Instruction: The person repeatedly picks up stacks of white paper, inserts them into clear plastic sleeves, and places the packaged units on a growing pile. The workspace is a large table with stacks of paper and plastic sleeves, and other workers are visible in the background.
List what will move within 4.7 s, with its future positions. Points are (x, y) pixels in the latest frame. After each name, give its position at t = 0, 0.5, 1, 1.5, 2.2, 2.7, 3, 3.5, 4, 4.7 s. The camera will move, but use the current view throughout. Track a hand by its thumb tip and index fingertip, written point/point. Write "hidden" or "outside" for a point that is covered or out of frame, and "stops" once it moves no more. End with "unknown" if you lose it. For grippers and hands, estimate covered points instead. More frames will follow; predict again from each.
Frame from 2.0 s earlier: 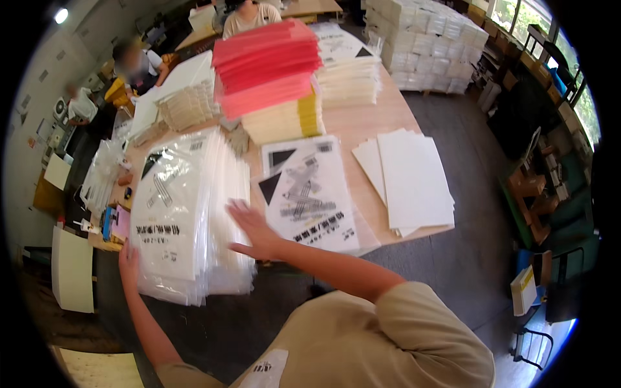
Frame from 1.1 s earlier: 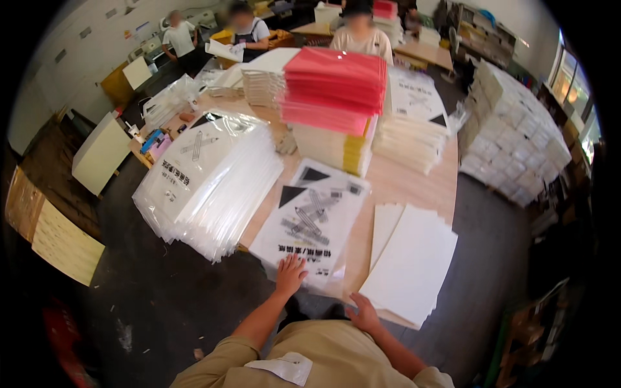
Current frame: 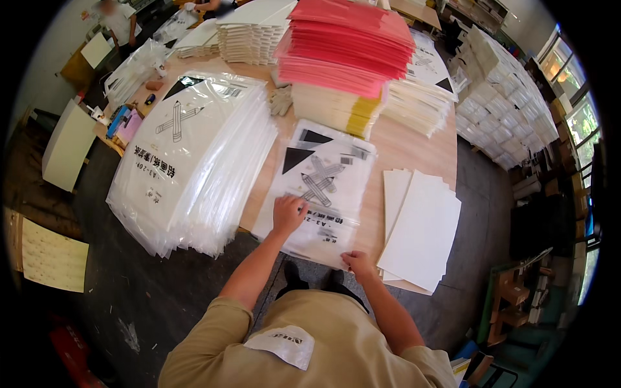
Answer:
clear printed plastic sleeve: (312, 202) (320, 194) (317, 191) (321, 196) (342, 211) (354, 222) (352, 222) (367, 206) (342, 217) (352, 241)
left hand: (307, 213)/(304, 200) (309, 193)/(306, 172) (318, 250)/(319, 242) (318, 235)/(314, 233) (318, 208)/(318, 207) (344, 213)/(338, 216) (295, 208)/(287, 204) (315, 171)/(316, 166) (303, 244)/(293, 224) (314, 191)/(307, 172)
right hand: (341, 255)/(341, 257) (342, 262)/(339, 264) (332, 245)/(336, 254) (351, 249)/(344, 251) (380, 215)/(380, 214) (365, 223)/(375, 205) (400, 215)/(403, 205) (416, 184)/(418, 184) (376, 243)/(369, 229) (393, 266)/(389, 251)

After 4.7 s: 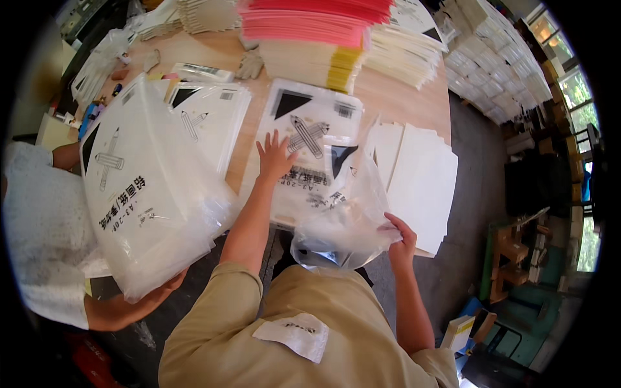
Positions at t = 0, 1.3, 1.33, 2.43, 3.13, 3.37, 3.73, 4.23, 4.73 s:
clear printed plastic sleeve: (344, 209) (315, 161) (313, 154) (305, 151) (298, 160) (307, 161) stops
left hand: (299, 154)/(290, 134) (236, 177)/(238, 181) (239, 179)/(242, 184) (272, 180)/(274, 173) (277, 219)/(266, 189) (315, 228)/(316, 208) (366, 251)/(371, 238) (366, 251)/(365, 237) (375, 198)/(378, 207)
right hand: (391, 234)/(386, 217) (397, 167)/(394, 140) (393, 169)/(391, 143) (342, 176)/(340, 171) (384, 230)/(397, 217) (379, 235)/(390, 221) (371, 234)/(377, 219) (369, 233)/(375, 216) (391, 225)/(392, 221)

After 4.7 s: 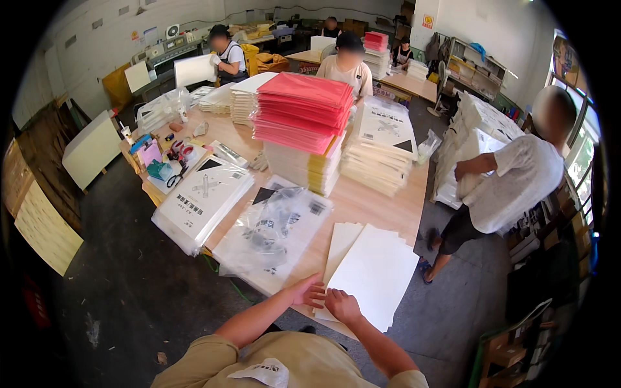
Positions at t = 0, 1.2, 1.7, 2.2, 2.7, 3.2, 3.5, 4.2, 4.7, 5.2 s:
clear printed plastic sleeve: (269, 228) (269, 228) (269, 228) (269, 228) (269, 228) (258, 231) (256, 231) (261, 220) (258, 218) (261, 226)
bundle of white paper sheets: (374, 275) (376, 267) (390, 252) (341, 258) (330, 245) (353, 304) (319, 318) (292, 285) (285, 263) (297, 262)
left hand: (320, 275)/(326, 286) (332, 297)/(334, 274) (346, 328)/(353, 295) (329, 308)/(326, 263) (307, 295)/(303, 257) (255, 274)/(249, 253) (252, 239)/(251, 237) (268, 271)/(268, 268) (266, 277)/(263, 273) (262, 299)/(264, 294)
right hand: (330, 299)/(331, 296) (386, 304)/(390, 294) (360, 300)/(375, 284) (338, 322)/(345, 294) (330, 305)/(330, 298) (330, 339)/(335, 334) (302, 355)/(310, 348) (283, 321)/(292, 314) (275, 298)/(284, 293) (274, 298)/(281, 293)

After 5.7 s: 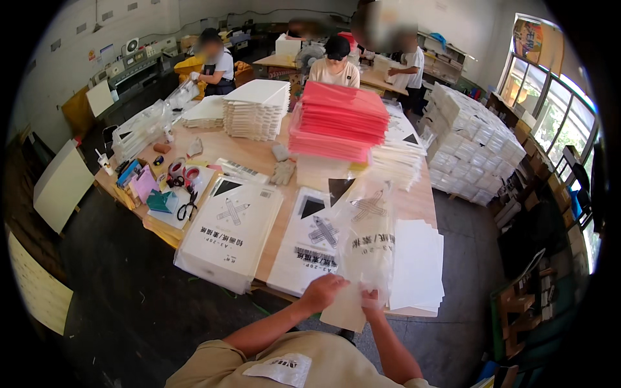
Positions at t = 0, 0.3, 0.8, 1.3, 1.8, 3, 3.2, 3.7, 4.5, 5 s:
clear printed plastic sleeve: (364, 233) (362, 240) (367, 250) (358, 256) (331, 261) (330, 258) (333, 251) (349, 232) (349, 232) (292, 161)
bundle of white paper sheets: (361, 252) (359, 252) (362, 261) (355, 261) (331, 267) (330, 261) (332, 254) (348, 234) (348, 234) (293, 163)
left hand: (339, 291)/(345, 285) (347, 311)/(358, 307) (318, 284)/(321, 278) (304, 304)/(306, 301) (291, 296)/(292, 292) (299, 277)/(298, 274) (304, 259)/(303, 258) (301, 208)/(302, 218) (301, 219)/(303, 226) (215, 136)/(220, 151)
right hand: (358, 290)/(363, 281) (356, 288)/(361, 280) (362, 281)/(367, 270) (358, 274)/(367, 275) (343, 284)/(364, 274) (380, 286)/(374, 294) (392, 271)/(384, 282) (414, 214)/(411, 236) (418, 203)/(418, 223) (387, 142)/(382, 162)

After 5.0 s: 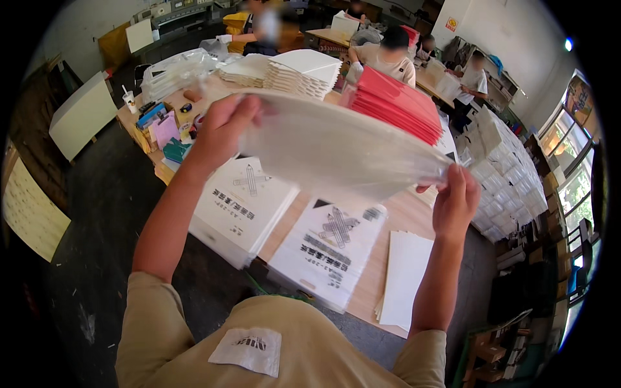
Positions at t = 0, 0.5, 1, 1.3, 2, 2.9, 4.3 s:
clear printed plastic sleeve: (335, 150) (245, 199) (243, 197) (244, 197) (244, 198) (245, 200) (249, 197)
bundle of white paper sheets: (335, 153) (245, 199) (243, 197) (244, 197) (244, 198) (246, 198) (250, 197)
left hand: (257, 103)/(259, 121) (200, 219)/(200, 227) (187, 234)/(181, 231) (234, 254)/(231, 249) (239, 278)/(232, 277) (212, 204)/(202, 200) (278, 248)/(280, 232)
right hand: (449, 169)/(437, 189) (262, 259)/(259, 268) (264, 259)/(269, 257) (253, 250)/(255, 234) (252, 246)/(250, 232) (256, 223)/(281, 224) (341, 297)/(352, 283)

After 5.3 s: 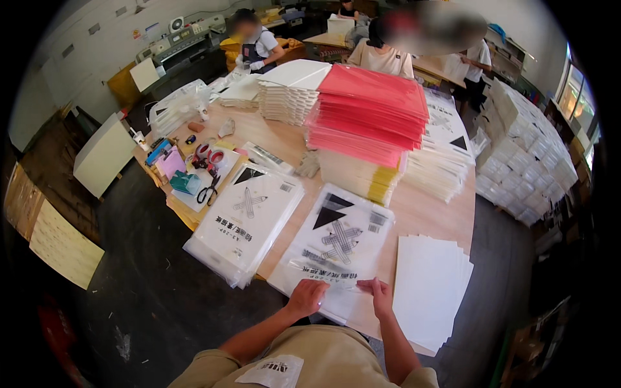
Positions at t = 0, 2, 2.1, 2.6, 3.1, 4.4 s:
clear printed plastic sleeve: (338, 250) (363, 280) (359, 279) (349, 287) (363, 273) (327, 225)
left hand: (324, 294)/(328, 287) (355, 297)/(353, 294) (352, 298)/(349, 296) (318, 268)/(319, 265) (321, 270)/(317, 268) (240, 245)/(244, 236)
right hand: (374, 278)/(361, 283) (358, 295)/(356, 294) (360, 295)/(357, 295) (398, 288)/(402, 285) (411, 288)/(415, 290) (401, 269)/(408, 244)

